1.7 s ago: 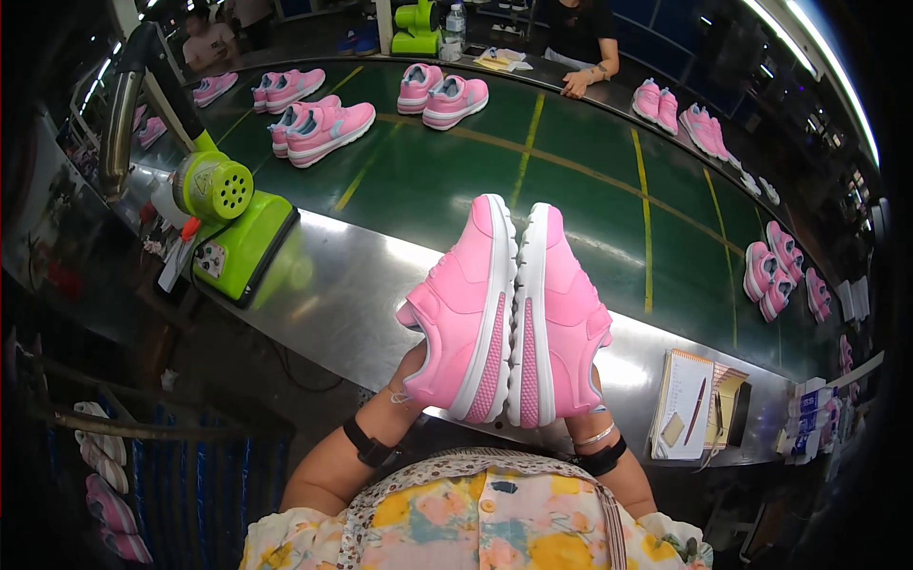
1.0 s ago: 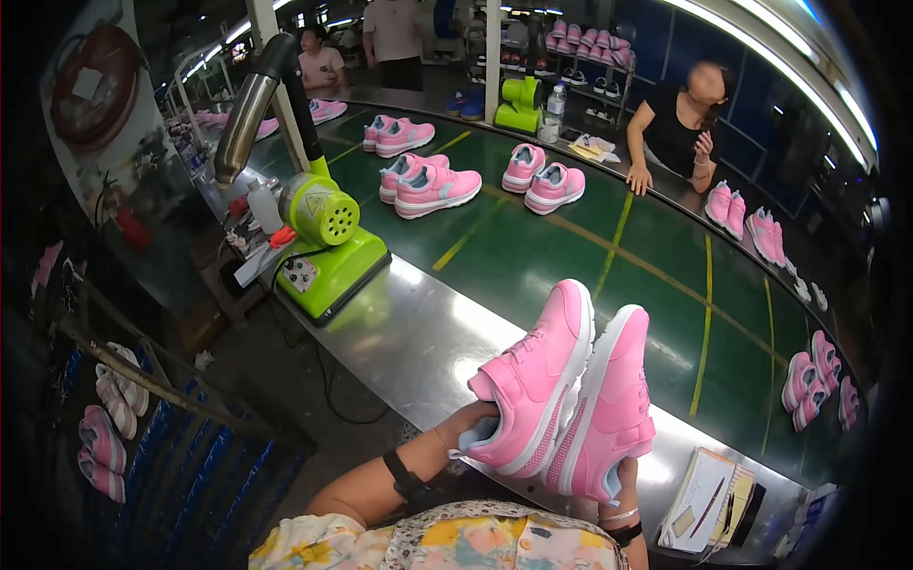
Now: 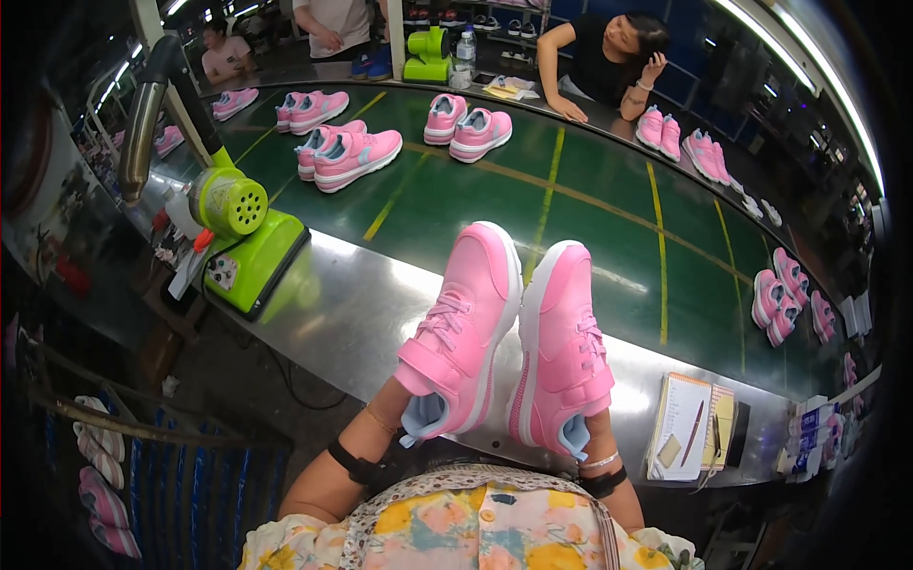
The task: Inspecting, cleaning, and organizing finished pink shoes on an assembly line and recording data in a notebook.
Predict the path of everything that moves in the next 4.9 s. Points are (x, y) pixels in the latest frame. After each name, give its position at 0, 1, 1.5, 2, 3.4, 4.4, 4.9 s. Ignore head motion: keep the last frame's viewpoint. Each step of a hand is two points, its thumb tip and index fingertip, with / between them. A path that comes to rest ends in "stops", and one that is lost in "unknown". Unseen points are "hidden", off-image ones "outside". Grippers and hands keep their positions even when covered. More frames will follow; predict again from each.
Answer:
pink sneaker (left-foot shoe): (459, 331) (478, 325) (496, 328) (497, 324) (482, 312) (482, 308) (393, 319)
pink sneaker (right-foot shoe): (562, 349) (558, 339) (560, 335) (562, 333) (551, 322) (551, 317) (570, 368)
left hand: (455, 350)/(455, 311) (473, 401)/(438, 334) (474, 396)/(450, 334) (481, 396)/(453, 334) (482, 386)/(442, 315) (476, 380)/(442, 312) (361, 326)/(364, 300)
right hand: (585, 368)/(573, 344) (534, 403)/(580, 350) (538, 402)/(589, 347) (534, 393)/(594, 340) (523, 390)/(581, 330) (525, 381)/(577, 327) (559, 388)/(577, 360)

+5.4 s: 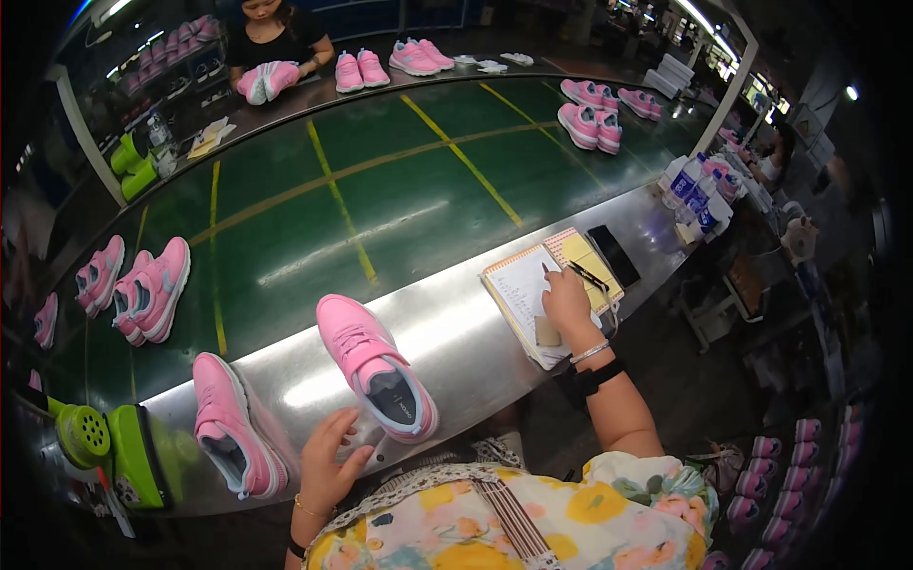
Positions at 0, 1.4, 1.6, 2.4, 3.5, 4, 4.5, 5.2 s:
black thread snips: (588, 278) (378, 353) (381, 353) hidden hidden hidden hidden (366, 317)
left hand: (366, 447)/(351, 408) (381, 407)/(353, 370) (389, 405)/(352, 361) (391, 402)/(356, 359) (393, 401)/(351, 353) (393, 401)/(352, 354) (393, 400)/(352, 354) (388, 410)/(344, 361)
right hand: (541, 294)/(545, 280) (395, 354)/(383, 331) (392, 361)/(384, 331) (391, 393)/(381, 330) (391, 390)/(379, 328) (387, 390)/(376, 325) (389, 389)/(379, 327) (400, 326)/(388, 302)

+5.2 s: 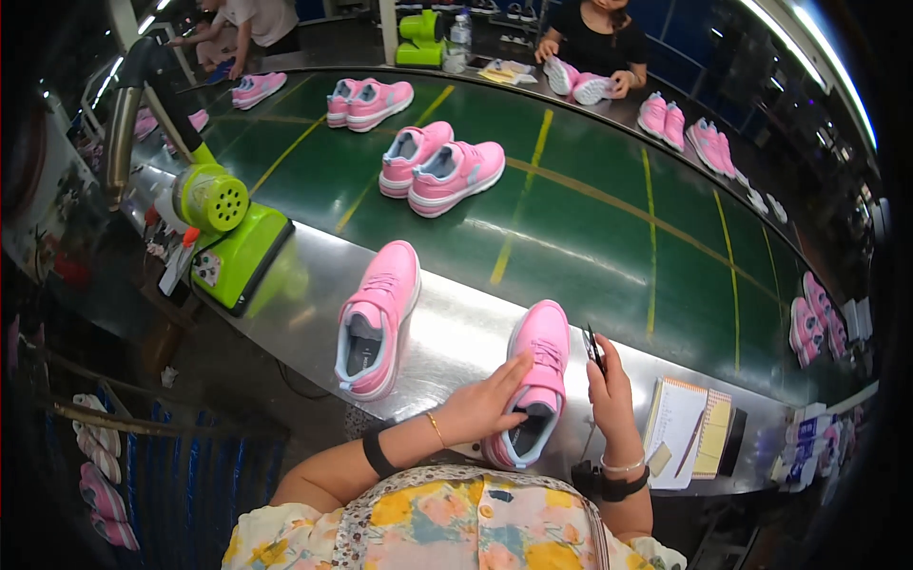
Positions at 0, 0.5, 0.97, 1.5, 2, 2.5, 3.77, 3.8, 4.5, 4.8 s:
pink sneaker (left-foot shoe): (378, 316) (378, 316) (378, 316) (378, 316) (378, 316) (378, 316) (460, 326) (462, 327) (484, 334) (478, 333)
pink sneaker (right-foot shoe): (532, 382) (534, 382) (534, 382) (533, 380) (534, 380) (534, 381) (554, 365) (555, 366) hidden hidden
black thread snips: (593, 348) (566, 350) (560, 344) (562, 349) (560, 345) (678, 381) (693, 430) stops
left hand: (521, 420)/(529, 357) (519, 421)/(528, 355) (518, 422)/(530, 357) (523, 425)/(530, 355) (523, 422)/(530, 355) (508, 419)/(512, 350) (457, 356)/(480, 337) (461, 355)/(484, 337) (474, 362)/(496, 346) (473, 368)/(491, 348)
right hand: (590, 369)/(596, 341) (565, 361)/(568, 341) (557, 355)/(559, 340) (563, 357)/(561, 343) (562, 355)/(560, 341) (676, 385)/(681, 382) (557, 410)/(556, 379) (556, 410)/(555, 378) unknown

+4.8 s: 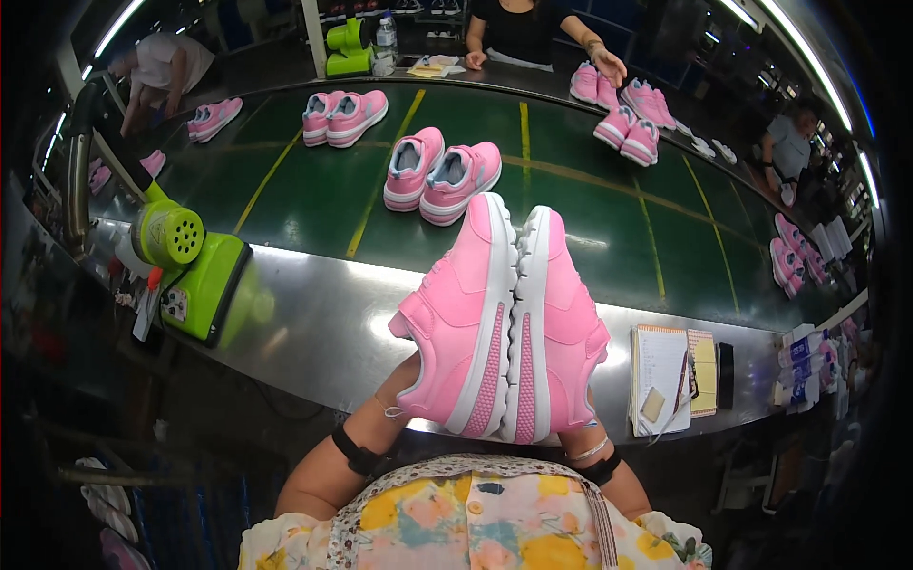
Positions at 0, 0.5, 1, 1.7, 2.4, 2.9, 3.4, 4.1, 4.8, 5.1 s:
pink sneaker (left-foot shoe): (459, 319) (449, 323) (446, 323) (444, 298) (431, 308) (416, 336) (407, 289) (348, 259) (335, 261) (333, 261)
pink sneaker (right-foot shoe): hidden hidden (542, 329) (530, 307) (516, 311) (507, 341) (516, 309) (536, 277) (523, 277) (518, 277)
left hand: (461, 353)/(475, 331) (450, 352)/(468, 333) (436, 362)/(454, 340) (440, 390)/(407, 304) (416, 380)/(421, 327) (396, 317)/(398, 305) (382, 283)/(415, 276) (342, 278)/(347, 265) (325, 284)/(332, 266) (323, 283)/(331, 266)

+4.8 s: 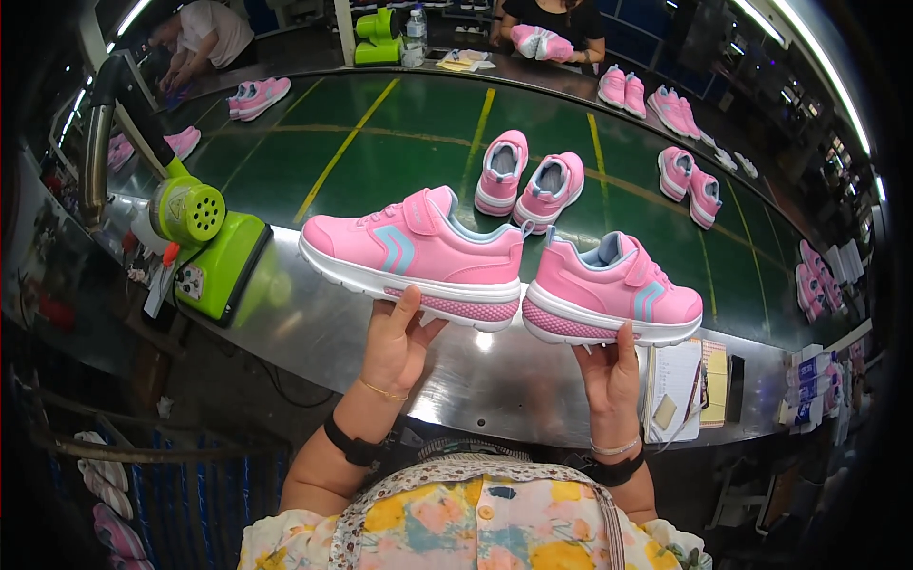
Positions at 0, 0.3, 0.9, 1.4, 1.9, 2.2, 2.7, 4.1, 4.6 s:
pink sneaker (left-foot shoe): (415, 261) (412, 260) (409, 259) (403, 260) (391, 259) (389, 261) (383, 262) (431, 323) (405, 366)
pink sneaker (right-foot shoe): (611, 294) (606, 293) (597, 293) (593, 292) (596, 294) (592, 292) (591, 291) (520, 334) (520, 334)
beige rubber cleaning block: (665, 412) (665, 412) (665, 412) (665, 412) (665, 412) (665, 412) (665, 412) (632, 360) (453, 377)
left hand: (411, 287)/(409, 265) (409, 286)/(407, 265) (401, 286)/(400, 265) (393, 285)/(393, 263) (395, 291)/(391, 269) (412, 300)/(390, 271) (414, 309)/(385, 276) (404, 299)/(435, 314) (408, 349)/(435, 345)
right hand: (629, 324)/(614, 306) (626, 324)/(611, 305) (615, 323)/(602, 305) (612, 325)/(599, 302) (603, 327)/(601, 304) (604, 327)/(605, 307) (604, 326)/(602, 306) (606, 358)/(612, 348) (457, 381)/(457, 365)

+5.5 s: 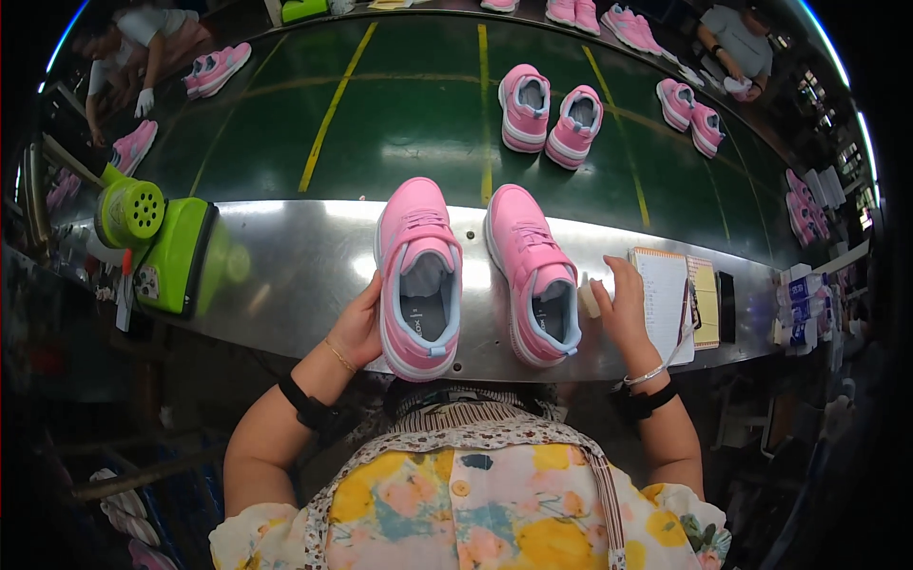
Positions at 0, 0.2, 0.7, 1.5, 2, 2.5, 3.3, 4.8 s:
pink sneaker (left-foot shoe): (418, 276) (465, 273) (451, 272) (446, 270) (435, 264) stops
pink sneaker (right-foot shoe): (532, 274) (534, 273) (519, 273) (511, 273) (507, 270) (502, 265) stops
left hand: (380, 270)/(415, 268) (423, 281)/(415, 262) (438, 319)/(423, 256) (433, 314)/(415, 256) (429, 295)/(414, 242) (471, 310)/(486, 313) (350, 283)/(348, 264) (366, 339)/(370, 313)
right hand: (596, 283)/(606, 260) (564, 298)/(567, 264) (539, 304)/(548, 265) (529, 307)/(541, 267) (532, 303)/(548, 259) (516, 280)/(520, 271) (561, 310)/(567, 291) (538, 352)/(544, 342)

